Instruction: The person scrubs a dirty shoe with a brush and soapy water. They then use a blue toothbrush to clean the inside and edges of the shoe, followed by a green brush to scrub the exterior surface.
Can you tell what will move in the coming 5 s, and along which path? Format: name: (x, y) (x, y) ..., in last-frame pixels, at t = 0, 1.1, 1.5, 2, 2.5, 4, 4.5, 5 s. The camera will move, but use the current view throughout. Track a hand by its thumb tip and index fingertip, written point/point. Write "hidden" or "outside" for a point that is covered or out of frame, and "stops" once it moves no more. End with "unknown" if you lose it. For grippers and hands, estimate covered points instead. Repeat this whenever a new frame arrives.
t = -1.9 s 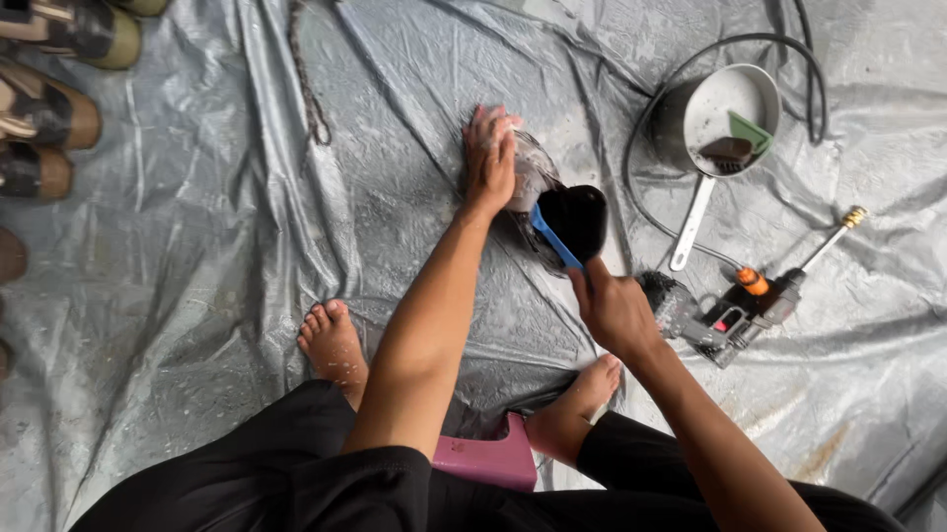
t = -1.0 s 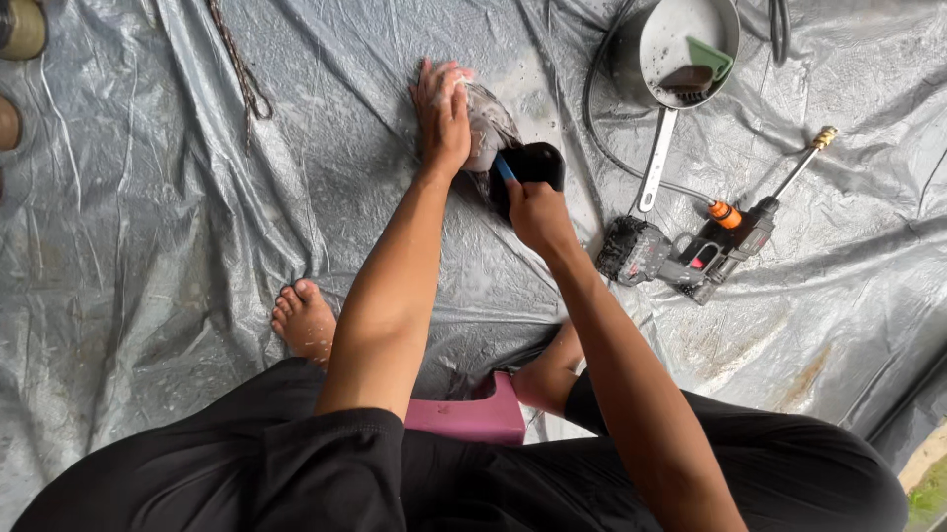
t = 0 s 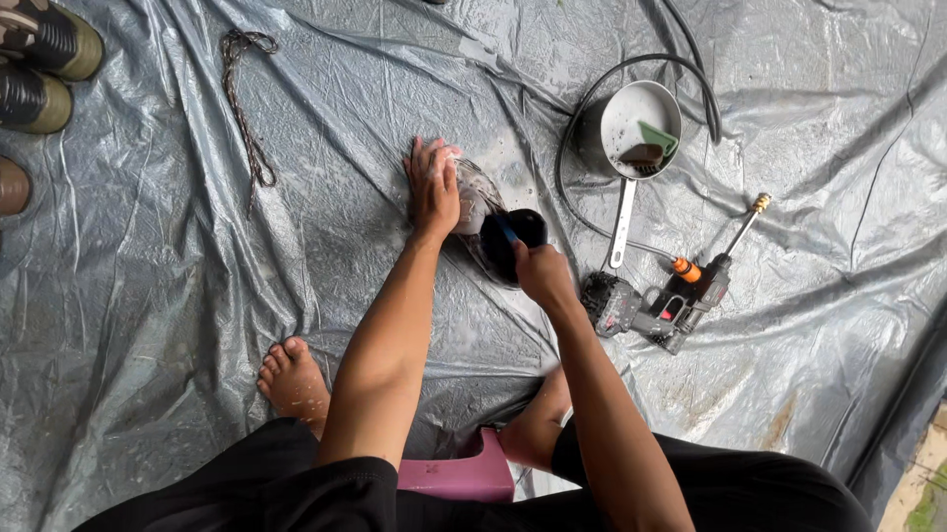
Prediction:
soapy brown hiking shoe: (485, 219) (489, 222) (495, 229) (497, 234) (485, 228) stops
blue long-handled brush: (509, 235) (513, 239) (667, 191) (652, 197) (526, 273) (527, 256) (516, 235) (508, 266)
left hand: (451, 161)/(452, 153) (458, 165)/(460, 159) (487, 209)/(457, 181) (482, 187)/(470, 174) (467, 179)/(443, 148) (469, 181)/(445, 154) (468, 182)/(448, 156) (467, 189)/(442, 163)
right hand: (515, 245)/(517, 270) (518, 243)/(521, 268) (715, 215)/(702, 226) (669, 237)/(665, 233) (552, 295)/(548, 290) (543, 279)/(543, 273) (513, 238)/(509, 237) (522, 283)/(518, 281)

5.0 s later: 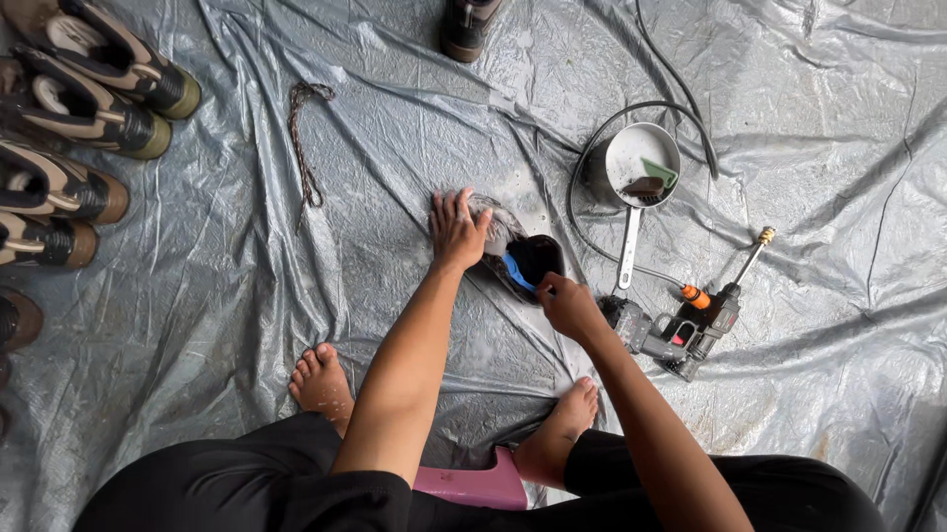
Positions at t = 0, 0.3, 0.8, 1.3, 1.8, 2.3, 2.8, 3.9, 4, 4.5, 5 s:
soapy brown hiking shoe: (509, 248) (505, 255) (527, 287) (532, 276) (521, 266) stops
blue long-handled brush: (525, 279) (515, 280) (543, 287) (523, 276) (531, 289) (529, 258) (533, 277) (526, 284) (521, 260) (531, 275) (524, 259)
left hand: (490, 211)/(468, 189) (476, 237)/(448, 222) (510, 332)/(504, 349) (528, 248)/(506, 223) (519, 216)/(522, 197) (520, 221)/(520, 204) (516, 214)/(515, 196) (522, 216)/(520, 195) (519, 219)/(517, 197) (509, 214)/(497, 199) (517, 219)/(498, 199)
right hand: (538, 294)/(535, 293) (523, 284)/(520, 284) (559, 301)/(558, 295) (531, 287)/(528, 283) (537, 315)/(532, 313) (535, 275)/(532, 275) (539, 302)/(536, 301) (525, 306)/(520, 302) (526, 278)/(524, 275) (533, 298)/(528, 294) (533, 280)/(531, 274)

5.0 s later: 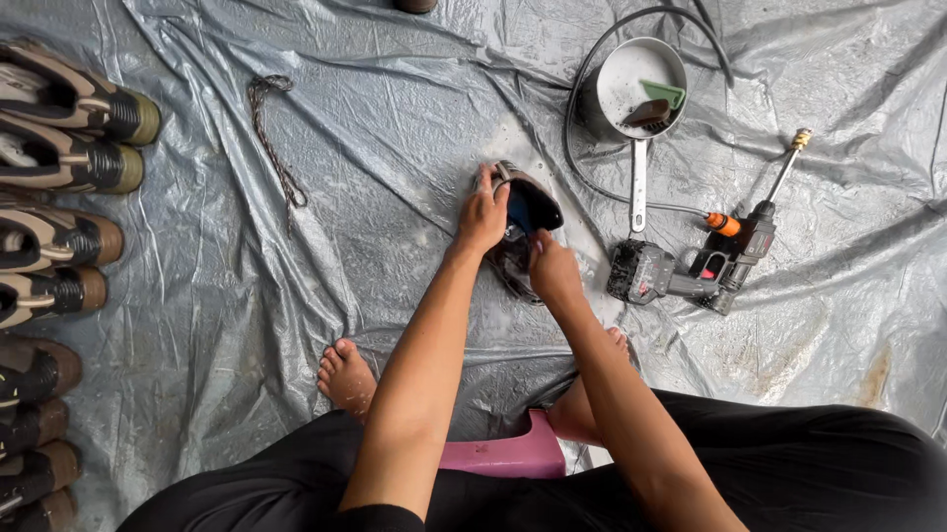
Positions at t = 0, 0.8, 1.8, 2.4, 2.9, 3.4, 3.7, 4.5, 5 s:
soapy brown hiking shoe: (518, 231) (511, 231) (525, 215) (516, 211) (524, 217) (505, 215) (499, 220) (504, 224) (510, 225)
blue long-handled brush: (522, 222) (549, 267) (539, 270) (622, 105) (635, 142) stops
green scrub brush: (663, 95) (663, 95) (663, 95) (663, 95) (647, 106) (656, 120) (523, 218) (517, 222) (508, 249)
left hand: (506, 181)/(484, 162) (479, 190)/(471, 184) (492, 220)/(484, 218) (555, 189)/(533, 206) (541, 190)/(534, 217) (501, 236)/(478, 236) (485, 230)/(484, 227) (524, 262)/(509, 228) (526, 261)/(506, 228)
right hand: (535, 243)/(532, 236) (572, 289)/(558, 279) (544, 302)/(539, 290) (616, 126)/(617, 111) (657, 104)/(652, 92) (669, 150)/(658, 137) (539, 213)/(555, 237) (537, 213)/(558, 232) (529, 239)/(550, 255)

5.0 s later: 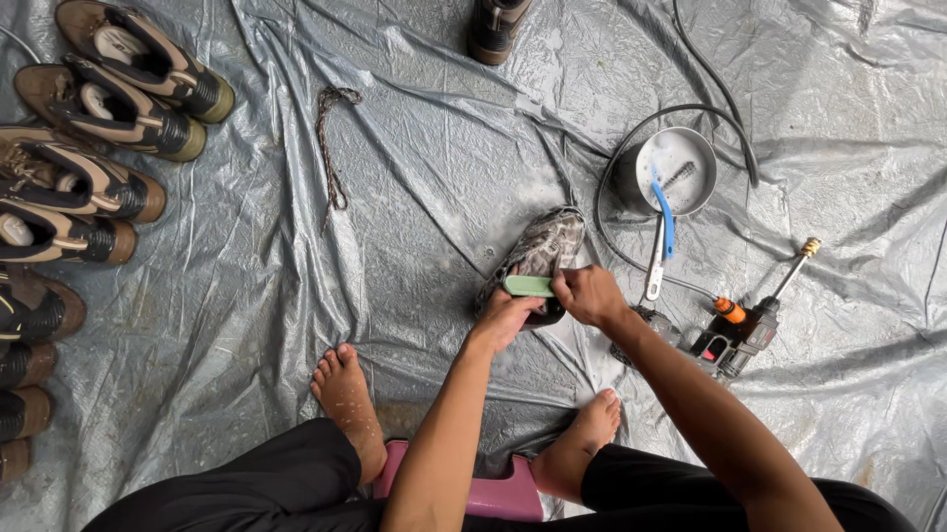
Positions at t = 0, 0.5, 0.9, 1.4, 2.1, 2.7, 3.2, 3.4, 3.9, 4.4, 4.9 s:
soapy brown hiking shoe: (539, 265) (538, 270) (543, 280) (546, 284) (545, 289) (550, 275) (544, 274) (545, 275) (546, 276) (543, 275) (541, 264)
green scrub brush: (533, 287) (555, 253) (549, 275) (544, 288) (556, 289) (546, 294) (550, 288) (548, 293) (545, 291) (557, 278) (547, 292)
left hand: (548, 301)/(534, 267) (522, 284)/(524, 265) (545, 298)/(539, 283) (513, 291)/(512, 290) (519, 290)/(516, 293) (517, 285)/(517, 284) (516, 280)/(519, 279) (524, 284)/(525, 281) (522, 285)/(524, 282) (523, 284)/(528, 283) (501, 275)/(499, 277)
right hand: (555, 281)/(570, 301) (579, 254)/(587, 279) (571, 270)/(580, 293) (563, 292)/(567, 315) (572, 294)/(572, 322) (542, 302)/(563, 328) (544, 301)/(554, 285) (547, 307)/(556, 289) (535, 303)/(546, 291) (547, 284)/(558, 280) (547, 306)/(550, 285)

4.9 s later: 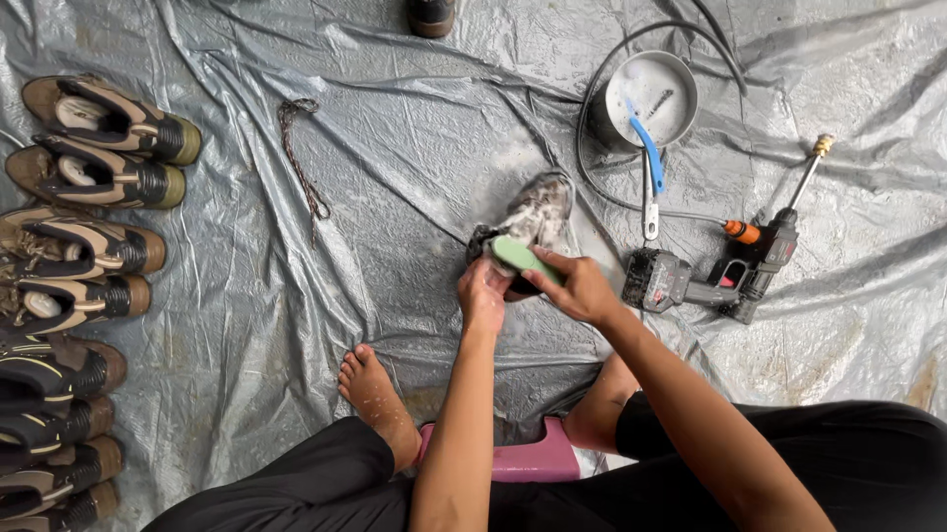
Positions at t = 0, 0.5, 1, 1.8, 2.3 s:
soapy brown hiking shoe: (525, 232) (510, 222) (528, 228) (506, 248) (481, 236)
green scrub brush: (524, 260) (527, 234) (649, 114) (553, 207) (508, 227)
left hand: (488, 252)/(487, 254) (473, 250)/(476, 247) (555, 271)/(521, 252) (490, 267)/(478, 262) (440, 249)/(428, 252)
right hand: (531, 274)/(532, 252) (534, 250)/(534, 233) (640, 128)/(663, 118) (554, 227)/(562, 206) (512, 258)/(514, 230)

